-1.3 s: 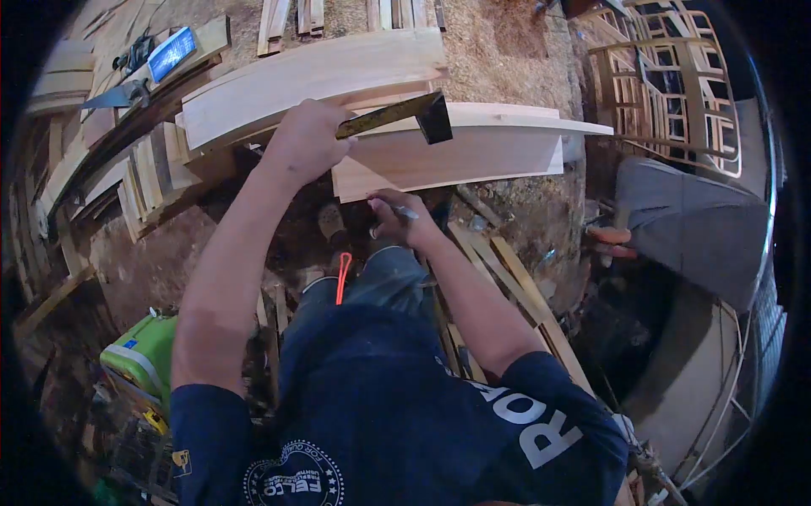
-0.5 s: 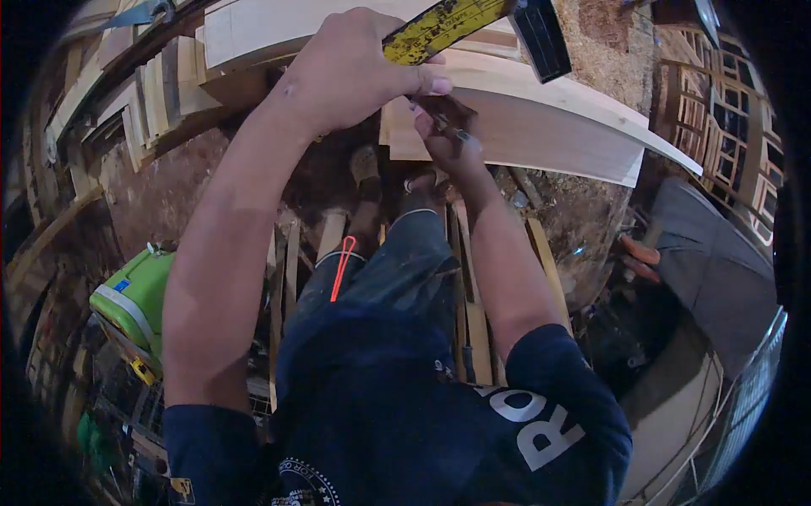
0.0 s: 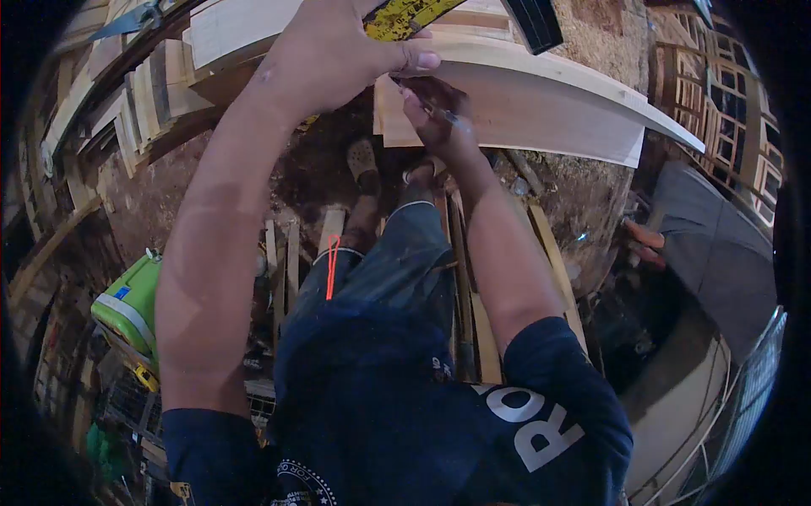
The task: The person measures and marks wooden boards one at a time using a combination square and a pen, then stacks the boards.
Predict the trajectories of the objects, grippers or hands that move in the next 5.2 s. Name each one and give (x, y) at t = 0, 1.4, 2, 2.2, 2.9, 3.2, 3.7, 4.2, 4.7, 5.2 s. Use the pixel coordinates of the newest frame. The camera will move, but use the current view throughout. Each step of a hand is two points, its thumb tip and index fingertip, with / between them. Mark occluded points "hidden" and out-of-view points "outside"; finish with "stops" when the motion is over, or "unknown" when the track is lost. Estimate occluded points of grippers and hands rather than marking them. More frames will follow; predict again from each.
yellow try square with black handle: (412, 13) (406, 18) (419, 4) outside outside (552, 27) (562, 18) (533, 7) stops
pen: (437, 111) (441, 104) (470, 160) (525, 235) (608, 206) (653, 188) (652, 155) stops
long pale wooden board: (539, 82) (532, 80) (558, 87) (585, 106) (585, 105) (582, 104) (556, 89) (545, 83) (546, 84) (551, 85)
left hand: (438, 61)/(397, 48) (439, 62)/(392, 49) (437, 64)/(391, 44) (439, 59)/(383, 31) (483, 48)/(425, 38) (557, 82)/(519, 64) (562, 75)/(531, 62) (537, 62)/(506, 50) (538, 63)/(501, 49) (538, 60)/(511, 48)
right hand: (407, 96)/(405, 81) (405, 93)/(404, 79) (433, 151)/(437, 146) (491, 214)/(495, 211) (603, 188)/(599, 184) (654, 176)/(650, 171) (653, 146)/(652, 139) stops

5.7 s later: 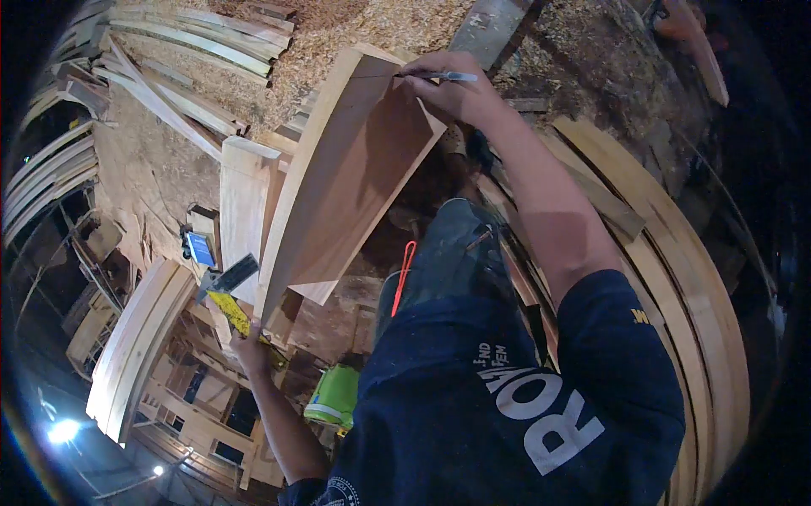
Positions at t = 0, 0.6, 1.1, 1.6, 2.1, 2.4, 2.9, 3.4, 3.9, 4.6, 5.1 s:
yellow try square with black handle: (232, 312) (230, 312) (233, 314) (233, 310) (235, 309) (236, 317) (246, 344) (225, 307) (246, 347) (245, 285) (374, 77)
pen: (440, 76) (438, 75) (438, 72) (487, 68) (429, 83) (412, 56) (416, 30) (400, 193) (332, 252) (288, 292) (438, 133)
long pale wooden board: (332, 168) (332, 166) (337, 165) (339, 162) (338, 169) (328, 177) (319, 202) (320, 228) (254, 223) (234, 229) (234, 229)
left hand: (255, 318)/(255, 319) (254, 317)/(252, 316) (255, 318)/(254, 317) (255, 321)/(252, 314) (256, 319)/(253, 314) (256, 326)/(255, 323) (255, 340)/(254, 334) (233, 305)/(235, 300) (249, 342)/(249, 339) (252, 288)/(257, 268) (330, 120)/(290, 105)
right hand: (413, 84)/(406, 73) (412, 81)/(405, 71) (410, 79)/(403, 68) (453, 66)/(448, 58) (379, 82)/(343, 48) (383, 69)/(360, 45) (385, 58)/(374, 29) (349, 191)/(371, 163) (212, 217)/(233, 199) (274, 294)/(269, 279) (422, 109)/(422, 88)

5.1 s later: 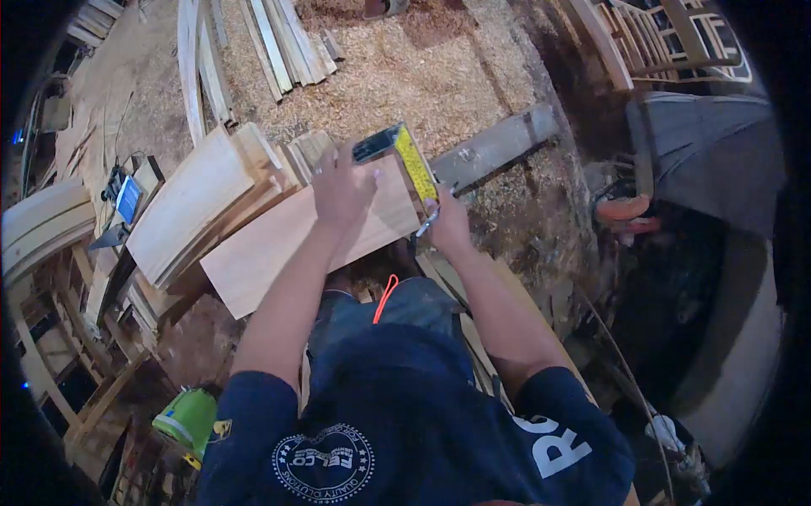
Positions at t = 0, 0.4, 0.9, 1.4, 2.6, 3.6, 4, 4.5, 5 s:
yellow try square with black handle: (414, 166) (414, 174) (408, 177) (408, 177) (407, 177) (406, 177) (318, 147) (241, 281) (227, 282)
pen: (427, 224) (462, 234) (497, 220) (455, 188) (460, 226) (470, 244) (464, 202) (268, 225) (228, 221)
left hand: (370, 174)/(353, 144) (374, 153)/(366, 132) (372, 151)/(361, 134) (375, 152)/(362, 133) (375, 152)/(361, 130) (373, 151)/(359, 133) (276, 166)/(269, 175) (247, 235)/(262, 235) (226, 255)/(209, 244)
right hand: (427, 203)/(433, 190) (456, 228)/(464, 208) (474, 198)/(470, 190) (439, 179)/(433, 174) (443, 215)/(441, 209) (456, 236)/(453, 231) (437, 192)/(435, 187) (249, 233)/(252, 222) (222, 234)/(224, 224)

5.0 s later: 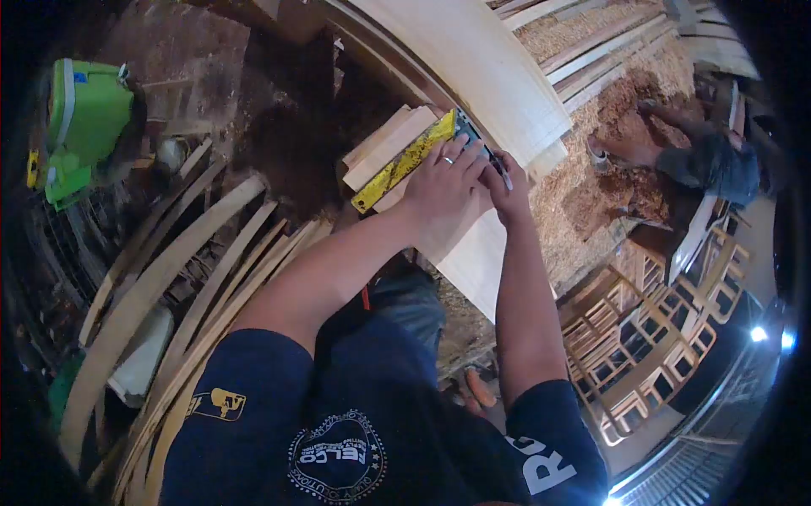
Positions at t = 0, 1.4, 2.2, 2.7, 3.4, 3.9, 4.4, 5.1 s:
yellow try square with black handle: (405, 161) (395, 155) (399, 157) (405, 151) (414, 140) (393, 157) (392, 154) (489, 94)
pen: (504, 176) (502, 169) (484, 133) (383, 143) (362, 159) (407, 120) (449, 149) (555, 160)
left hand: (473, 185)/(484, 156) (465, 178)/(469, 154) (432, 148)/(437, 132) (467, 176)/(470, 152) (467, 179)/(471, 151) (468, 175)/(471, 146) (460, 180)/(462, 149) (386, 161)/(372, 132)
right hand: (486, 164)/(487, 153) (476, 153)/(476, 144) (442, 128)/(434, 118) (363, 160)/(368, 155) (348, 173)/(352, 166) (417, 120)/(409, 106) (432, 119)/(442, 110) (537, 138)/(535, 137)

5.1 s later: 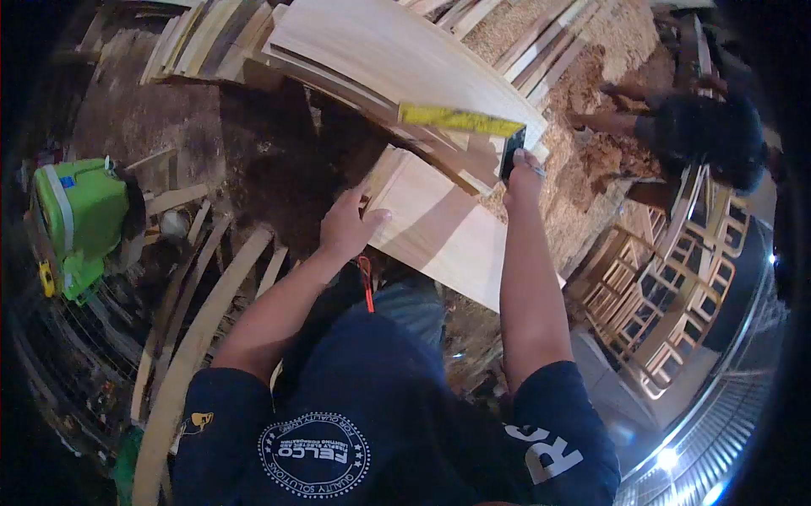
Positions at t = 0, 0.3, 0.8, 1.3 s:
yellow try square with black handle: (463, 120) (474, 107) stops
pen: (536, 167) (535, 208) hidden hidden
pale wooden board: (459, 234) (459, 234) (462, 250) (454, 242)
left hand: (385, 213)/(366, 187) (387, 216)/(372, 200) (368, 255)/(356, 239) (354, 231)/(351, 228)
right hand: (516, 150)/(513, 148) (532, 194)/(543, 190) (542, 292)/(548, 298) (532, 277)/(543, 279)

